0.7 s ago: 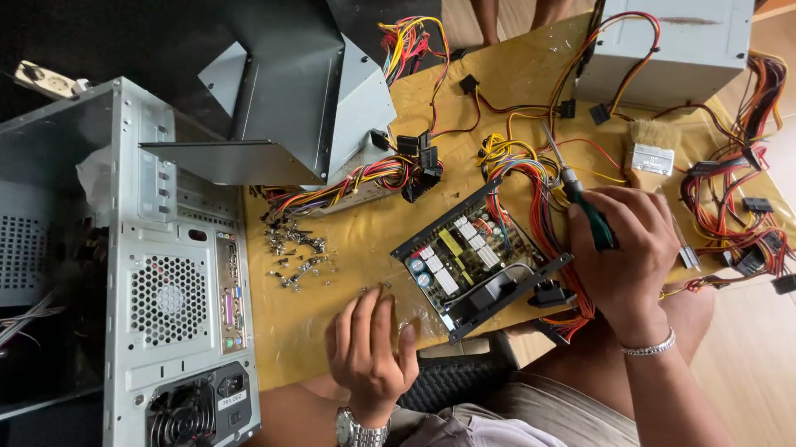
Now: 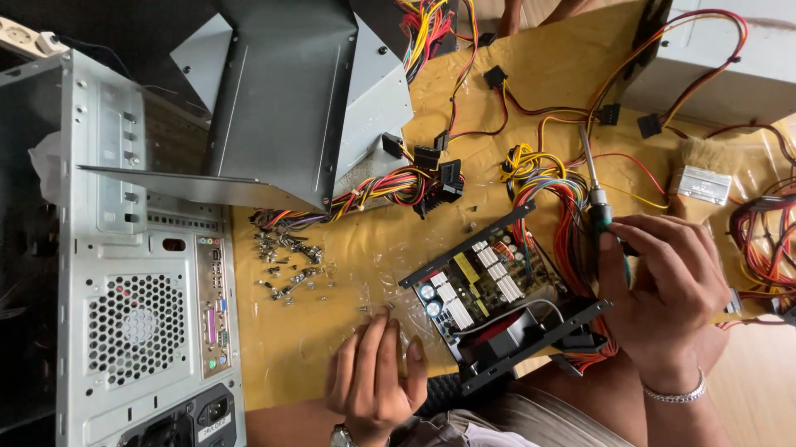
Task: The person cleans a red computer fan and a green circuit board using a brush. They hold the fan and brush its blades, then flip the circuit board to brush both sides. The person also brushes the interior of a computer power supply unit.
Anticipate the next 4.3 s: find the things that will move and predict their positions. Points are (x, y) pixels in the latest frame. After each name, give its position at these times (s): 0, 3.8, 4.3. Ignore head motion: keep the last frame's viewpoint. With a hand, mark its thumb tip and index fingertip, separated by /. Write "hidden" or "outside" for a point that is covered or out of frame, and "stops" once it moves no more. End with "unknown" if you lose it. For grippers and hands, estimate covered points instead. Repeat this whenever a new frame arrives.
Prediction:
red-bladed computer fan with black frame: (502, 338) (484, 278) (551, 309)
green-handled screwdriver: (599, 209) (613, 235) (613, 235)
left hand: (412, 343)/(395, 321) (452, 275)/(445, 258) (585, 286)/(582, 249)
right hand: (613, 227)/(612, 232) (659, 440)/(646, 357) (635, 385)/(603, 351)

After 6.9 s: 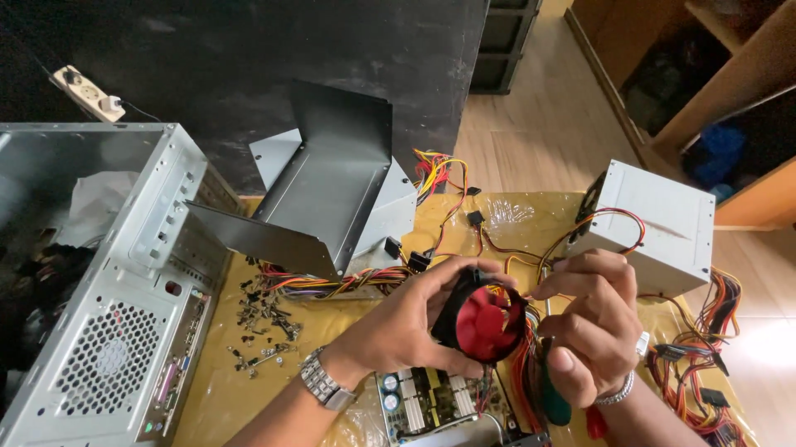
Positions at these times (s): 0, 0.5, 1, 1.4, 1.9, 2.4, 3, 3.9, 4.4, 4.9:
red-bladed computer fan with black frame: (483, 319) (481, 316) (482, 317) (482, 316) (485, 317) (485, 317) (481, 319) (474, 373) (484, 442) (496, 410)
wooden paintbrush with red tip: (618, 361) (618, 361) (618, 361) (618, 361) (618, 361) (618, 361) (618, 361) (618, 361) (618, 361) outside
left hand: (486, 376)/(504, 275) (481, 363)/(484, 244) (483, 365)/(496, 250) (483, 362)/(498, 249) (484, 364)/(499, 251) (485, 364)/(499, 251) (481, 364)/(497, 252) outside/(502, 306) outside/(533, 398) (498, 363)/(542, 368)
right hand: (562, 354)/(545, 334) (555, 356)/(520, 304) (579, 354)/(554, 330) (552, 352)/(523, 306) (547, 355)/(534, 328) (566, 353)/(524, 322) (540, 370)/(496, 311) (674, 328)/(655, 312) (608, 395)/(590, 367) outside

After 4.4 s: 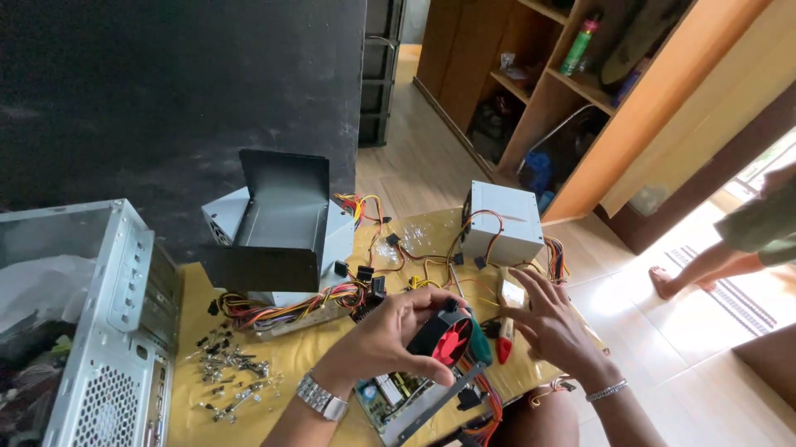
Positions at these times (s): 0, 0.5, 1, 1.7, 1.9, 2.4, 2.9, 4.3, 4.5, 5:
red-bladed computer fan with black frame: (446, 337) (447, 330) (438, 323) (433, 316) (432, 319) (431, 318) (433, 329) stops
wooden paintbrush with red tip: (510, 313) (555, 341) (483, 391) (492, 355) (486, 363) (491, 374) (462, 366) (480, 386) (480, 386) (477, 395)
left hand: (443, 374)/(465, 310) (441, 296)/(466, 299) (424, 302)/(448, 297) (422, 303)/(440, 282) (420, 303)/(441, 285) (420, 302)/(441, 285) (416, 296)/(449, 291) (418, 297)/(454, 293) stops
right hand: (511, 326)/(495, 310) (533, 339)/(544, 339) (463, 370)/(456, 352) (466, 344)/(457, 319) (462, 350)/(448, 328) (455, 358)/(444, 337) (469, 369)/(440, 326) (458, 371)/(461, 363) (457, 371)/(452, 345) (449, 384)/(464, 366)

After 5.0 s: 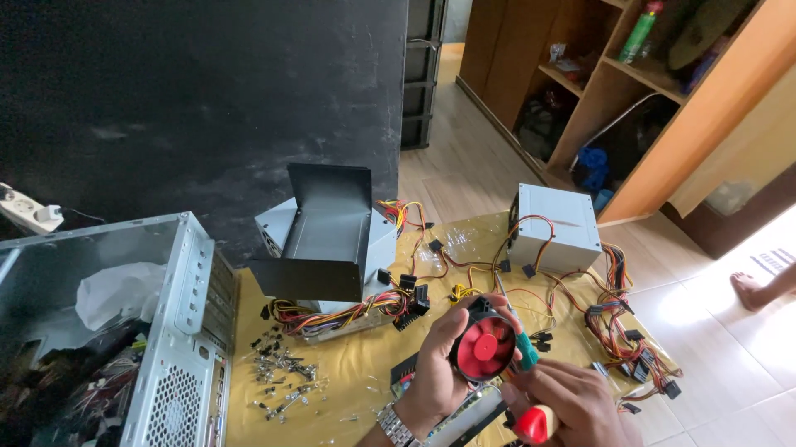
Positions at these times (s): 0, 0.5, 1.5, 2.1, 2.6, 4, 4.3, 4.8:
wooden paintbrush with red tip: (527, 411) (525, 405) (562, 383) (545, 387) (557, 420) (558, 347) (571, 338) (571, 338)
right hand: (497, 401)/(513, 382) (497, 388)/(492, 329) (498, 392)/(502, 368) (497, 384)/(496, 360) (506, 401)/(505, 372) (579, 361)/(537, 329) (568, 359)/(554, 327) (547, 375)/(542, 353)

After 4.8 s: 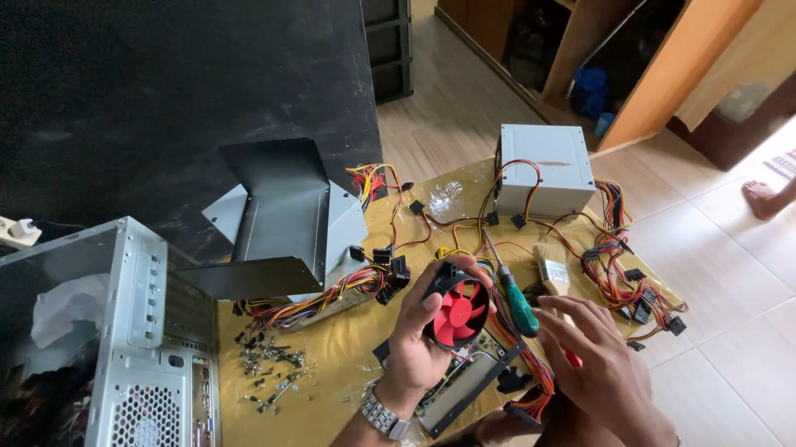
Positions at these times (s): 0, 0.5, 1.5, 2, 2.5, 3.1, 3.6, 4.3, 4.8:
red-bladed computer fan with black frame: (458, 309) (499, 301) (473, 324) (470, 329) (470, 321) (471, 325) (464, 319) (465, 323) (468, 324)
wooden paintbrush with red tip: (560, 298) (560, 298) (560, 298) (607, 318) (554, 383) (570, 356) (556, 366) (567, 354) (572, 315)
left hand: (440, 297)/(471, 265) (489, 319)/(489, 267) (467, 294)/(460, 285) (446, 290)/(485, 277) (455, 294)/(484, 275) (450, 294)/(485, 277) (447, 293)/(477, 274) (445, 289)/(478, 276) (450, 287)/(489, 279)
right hand: (536, 337)/(530, 314) (505, 342)/(519, 304) (565, 371)/(548, 341) (612, 327)/(625, 308) (520, 368)/(513, 336) (505, 359)/(509, 324) (503, 369)/(499, 348) (510, 349)/(505, 327) (560, 319)/(548, 282)

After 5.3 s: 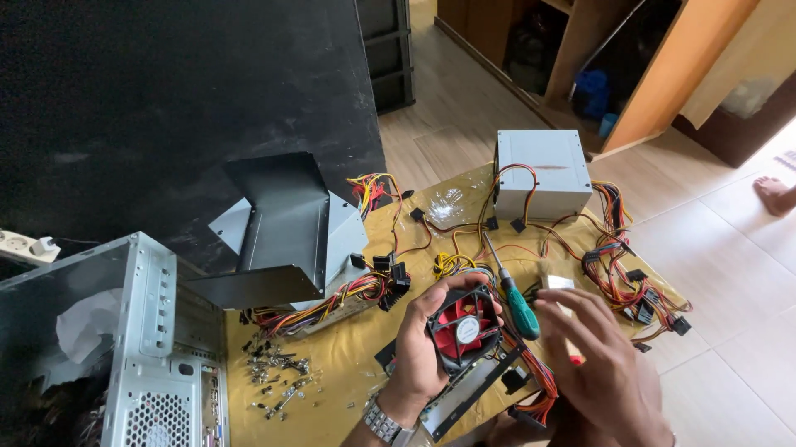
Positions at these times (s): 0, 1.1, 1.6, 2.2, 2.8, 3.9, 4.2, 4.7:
red-bladed computer fan with black frame: (465, 328) (478, 322) (471, 324) (469, 324) (466, 324) (469, 312) stops
wooden paintbrush with red tip: (563, 308) (563, 308) (563, 308) (563, 308) (563, 308) (606, 352) (555, 367) (567, 334)
left hand: (442, 290)/(486, 282) (454, 296)/(496, 281) (439, 291)/(498, 291) (437, 292)/(494, 287) (436, 296)/(499, 295) (448, 293)/(482, 273) stops
right hand: (543, 330)/(533, 304) (505, 362)/(501, 336) (513, 363)/(507, 358) (502, 369)/(500, 349) (572, 334)/(546, 304) (559, 355)/(559, 321) (508, 360)/(510, 326) (509, 350)/(509, 320)

